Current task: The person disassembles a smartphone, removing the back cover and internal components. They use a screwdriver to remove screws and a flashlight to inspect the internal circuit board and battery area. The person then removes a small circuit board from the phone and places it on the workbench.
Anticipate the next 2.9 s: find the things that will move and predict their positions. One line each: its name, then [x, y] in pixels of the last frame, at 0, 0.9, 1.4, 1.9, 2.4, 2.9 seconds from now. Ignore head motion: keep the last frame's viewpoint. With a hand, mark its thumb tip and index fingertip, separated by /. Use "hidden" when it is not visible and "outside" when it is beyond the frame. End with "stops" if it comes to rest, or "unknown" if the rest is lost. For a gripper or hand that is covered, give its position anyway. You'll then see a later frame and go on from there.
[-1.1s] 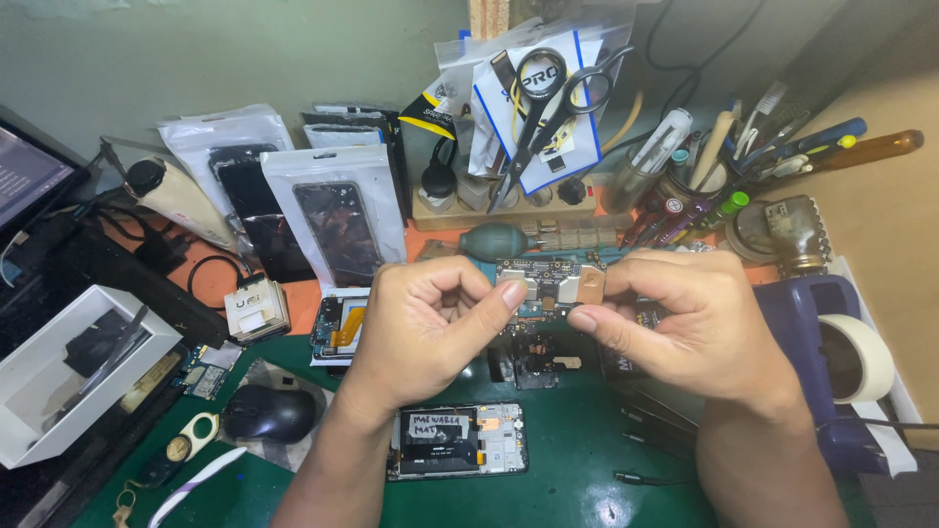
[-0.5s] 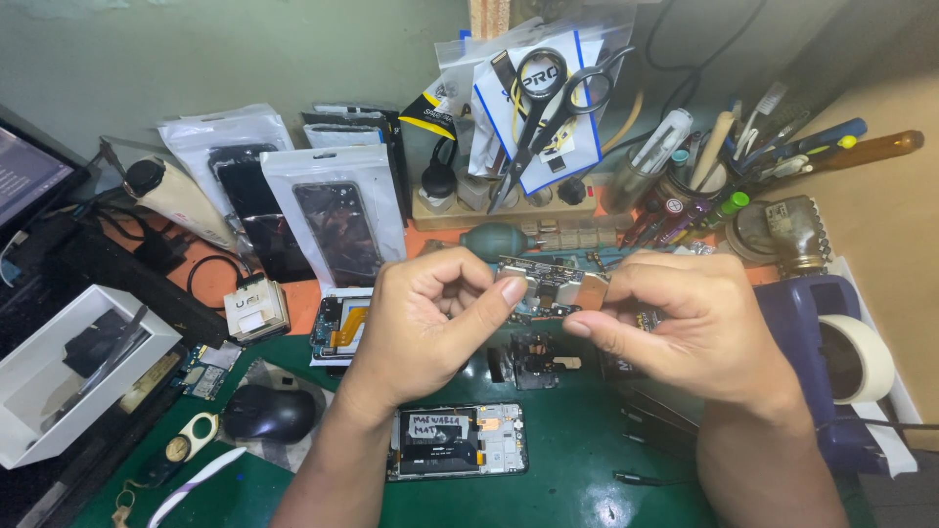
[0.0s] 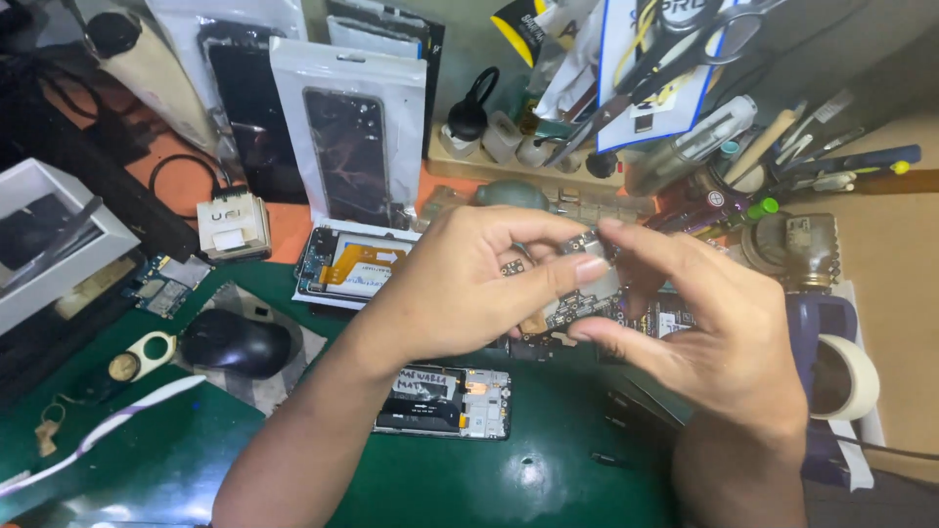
small phone circuit board: [569, 285] [563, 294] [574, 295] [499, 289] [367, 278] outside
opened smartphone with labeled battery: [440, 402] [440, 402] [440, 402] [440, 402] [419, 417] [428, 409]
left hand: [597, 267]/[607, 252] [584, 248]/[590, 288] [583, 251]/[573, 303] [546, 277]/[547, 283] [350, 302]/[327, 225] outside
right hand: [573, 332]/[610, 229] [567, 331]/[615, 251] [577, 327]/[621, 238] [524, 291]/[531, 228] [437, 464]/[403, 363] [438, 430]/[426, 364]

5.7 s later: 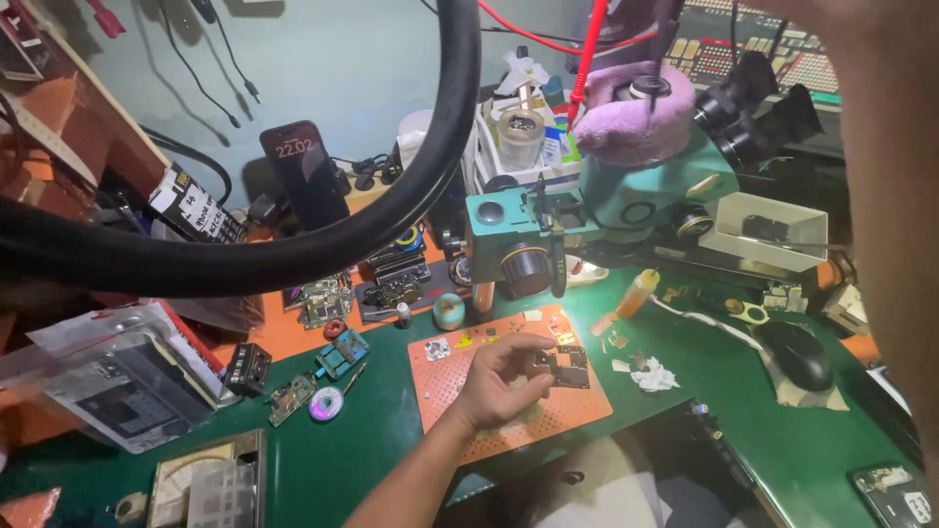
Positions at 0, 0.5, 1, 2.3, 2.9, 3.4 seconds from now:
small phone circuit board: [556, 365] [571, 366] [565, 365] [632, 366] [634, 367] [646, 367]
left hand: [551, 378]/[554, 342] [564, 379]/[566, 342] [555, 375]/[554, 347] [626, 379]/[630, 348] [630, 381]/[632, 348] [643, 378]/[643, 350]

